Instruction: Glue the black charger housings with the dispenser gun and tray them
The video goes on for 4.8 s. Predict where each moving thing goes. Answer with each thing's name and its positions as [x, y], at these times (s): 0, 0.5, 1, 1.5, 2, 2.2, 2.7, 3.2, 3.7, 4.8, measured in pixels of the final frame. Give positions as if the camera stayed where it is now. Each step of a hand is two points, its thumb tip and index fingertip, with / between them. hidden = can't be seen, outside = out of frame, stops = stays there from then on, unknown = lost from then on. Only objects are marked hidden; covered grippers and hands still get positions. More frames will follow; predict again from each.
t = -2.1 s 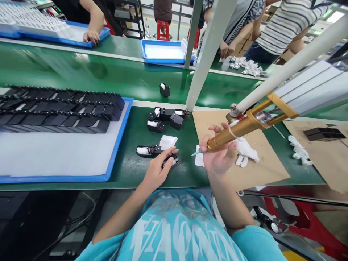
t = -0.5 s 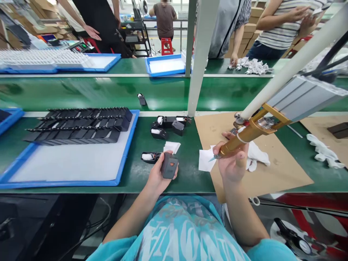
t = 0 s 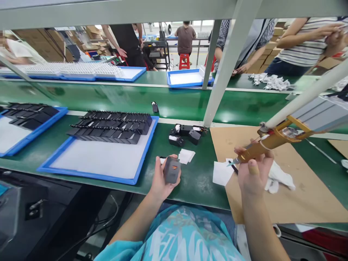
gold glue dispenser gun: [270, 141] [267, 144] [268, 144] [267, 141] [266, 138] [270, 140] [268, 145] [261, 148] [258, 149] [240, 151]
black charger housing: [172, 170] [162, 164] [138, 134] [139, 137] stops
black charger housing: [155, 107] [155, 107] [155, 107] [155, 107] [144, 86] [161, 95] [181, 180] [181, 184] [184, 183] [180, 180]
left hand: [162, 156]/[176, 159] [163, 163]/[156, 153] [144, 137]/[141, 130] [132, 92]/[129, 96] [144, 99]/[144, 96] [155, 110]/[159, 106] [187, 194]/[187, 172] [182, 189]/[179, 177] [184, 191]/[194, 183] [186, 183]/[181, 173]

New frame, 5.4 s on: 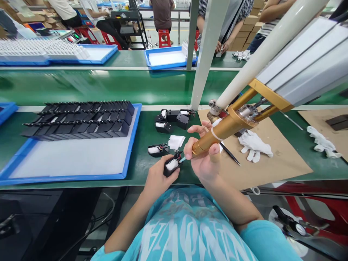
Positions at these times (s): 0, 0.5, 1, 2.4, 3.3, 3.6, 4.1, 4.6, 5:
gold glue dispenser gun: [229, 125] [225, 125] [228, 124] [255, 70] stops
black charger housing: [172, 165] [178, 165] [178, 161] [189, 152] [190, 155] [190, 155] [179, 168] stops
black tweezers: [229, 153] [229, 153] [229, 153] [229, 160] [218, 159] [220, 161] [235, 143] stops
left hand: [177, 168]/[174, 158] [183, 168]/[181, 156] [183, 164]/[180, 154] [193, 156]/[192, 144] [193, 159]/[193, 147] [193, 159]/[194, 148] [186, 174]/[184, 153] [181, 165]/[189, 162] [184, 168]/[192, 150]
right hand: [214, 144]/[203, 131] [209, 146]/[197, 130] [217, 147]/[205, 129] [219, 158]/[221, 154] [202, 157]/[201, 153] [203, 158]/[202, 156] [228, 143]/[230, 132] [231, 144]/[232, 134] [230, 144]/[232, 135]

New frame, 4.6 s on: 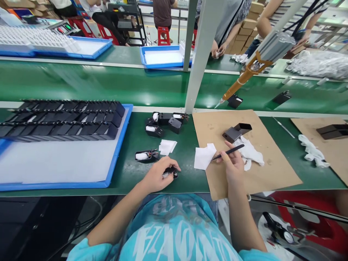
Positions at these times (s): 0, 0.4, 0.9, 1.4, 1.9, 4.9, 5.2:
black charger housing: [170, 173] [170, 173] [169, 173] [168, 175] [158, 174] outside outside
black charger housing: [154, 131] [154, 131] [154, 131] [154, 131] [154, 131] [152, 132] [146, 139]
left hand: [170, 173]/[178, 170] [173, 177]/[181, 159] [175, 175]/[181, 170] [168, 167]/[171, 160] [152, 160]/[163, 158] [68, 146]/[67, 140] [145, 163]/[144, 147]
right hand: [222, 152]/[225, 142] [222, 152]/[224, 143] [222, 153]/[224, 144] [223, 152]/[228, 141] [221, 152]/[226, 141] [152, 137]/[148, 129] [153, 129]/[145, 118]

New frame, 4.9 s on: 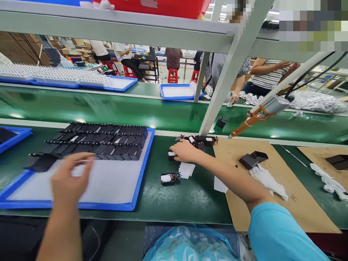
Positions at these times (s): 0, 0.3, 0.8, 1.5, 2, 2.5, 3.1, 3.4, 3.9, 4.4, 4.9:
gold glue dispenser gun: [253, 119] [253, 119] [253, 119] [253, 119] [253, 119] [253, 119] [258, 132] [260, 158] [249, 157] [248, 159] [242, 160]
black charger housing: [169, 178] [169, 179] [171, 182] [172, 189] [170, 189] [174, 189] [172, 189] [175, 192] [181, 189] [183, 192] [187, 191]
black charger housing: [174, 154] [169, 161] stops
black charger housing: [221, 123] [221, 123] [204, 119] [188, 116] [205, 162] [207, 166] stops
left hand: [113, 165]/[111, 159] [169, 185]/[169, 169] [173, 184]/[174, 175] [172, 194]/[175, 176] [176, 196]/[173, 170] [178, 194]/[178, 175] [176, 193]/[174, 180] [180, 195]/[176, 183] [185, 193]/[182, 184] [188, 195]/[184, 187] [191, 193]/[188, 183]
right hand: [174, 160]/[170, 152] [181, 152]/[174, 142] [180, 130]/[178, 126] [184, 119]/[185, 116] [201, 167]/[199, 161] [263, 123]/[284, 109] [247, 135]/[247, 127] [253, 168]/[237, 150] [238, 170]/[220, 153] [238, 171]/[222, 158] [234, 174]/[217, 154]

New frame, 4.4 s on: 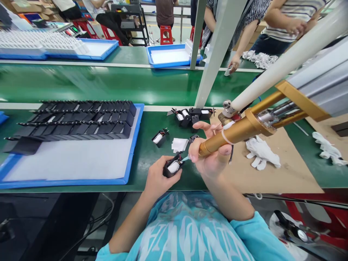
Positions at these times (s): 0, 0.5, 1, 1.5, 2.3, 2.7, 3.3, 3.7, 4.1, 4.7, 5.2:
gold glue dispenser gun: [244, 128] [235, 130] [236, 132] [250, 130] [257, 131] [259, 132] [259, 133] [261, 131] [261, 133] [261, 132] [257, 131]
black charger housing: [173, 167] [177, 165] [177, 166] [169, 159] [170, 163] [172, 164] [147, 163] [114, 146] [113, 150] stops
black charger housing: [159, 138] [159, 138] [159, 138] [159, 138] [159, 138] [159, 138] [159, 138] [159, 138] [159, 140] [170, 160] [171, 160]
left hand: [178, 169]/[174, 161] [182, 167]/[179, 158] [183, 166]/[179, 157] [176, 162]/[176, 151] [173, 163]/[177, 153] [177, 162]/[176, 156] [133, 151]/[143, 150] [122, 142]/[115, 134] [162, 145]/[158, 129] [170, 165]/[179, 147] [171, 167]/[175, 152]
right hand: [229, 145]/[212, 130] [223, 149]/[206, 126] [234, 152]/[209, 130] [250, 146]/[224, 129] [253, 146]/[225, 136] [254, 147]/[228, 136] [254, 149]/[237, 132] [253, 142]/[239, 128] [254, 144]/[238, 130] [252, 144]/[234, 130] [249, 143]/[228, 127]

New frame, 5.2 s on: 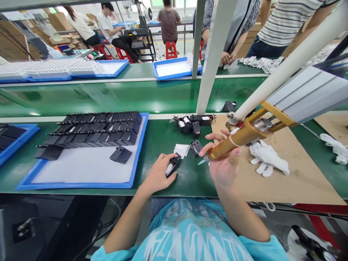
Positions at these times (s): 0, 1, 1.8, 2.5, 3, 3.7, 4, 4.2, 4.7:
gold glue dispenser gun: [243, 136] [226, 135] [218, 137] [227, 134] [232, 136] [234, 136] [235, 137] [235, 136] [239, 137]
black charger housing: [172, 165] [173, 172] [177, 171] [169, 167] [171, 164] [173, 167] [163, 164] [125, 156] [125, 158]
left hand: [173, 172]/[177, 157] [178, 175]/[173, 167] [183, 172]/[178, 165] [174, 172]/[170, 160] [171, 163]/[176, 157] [177, 166]/[177, 158] [164, 163]/[160, 154] [135, 156]/[127, 149] [117, 159]/[102, 147]
right hand: [240, 147]/[222, 133] [219, 151]/[200, 139] [212, 154]/[193, 141] [225, 148]/[207, 138] [231, 149]/[214, 140] [231, 149]/[215, 139] [232, 150]/[215, 140] [232, 150]/[214, 139] [234, 152]/[216, 133]

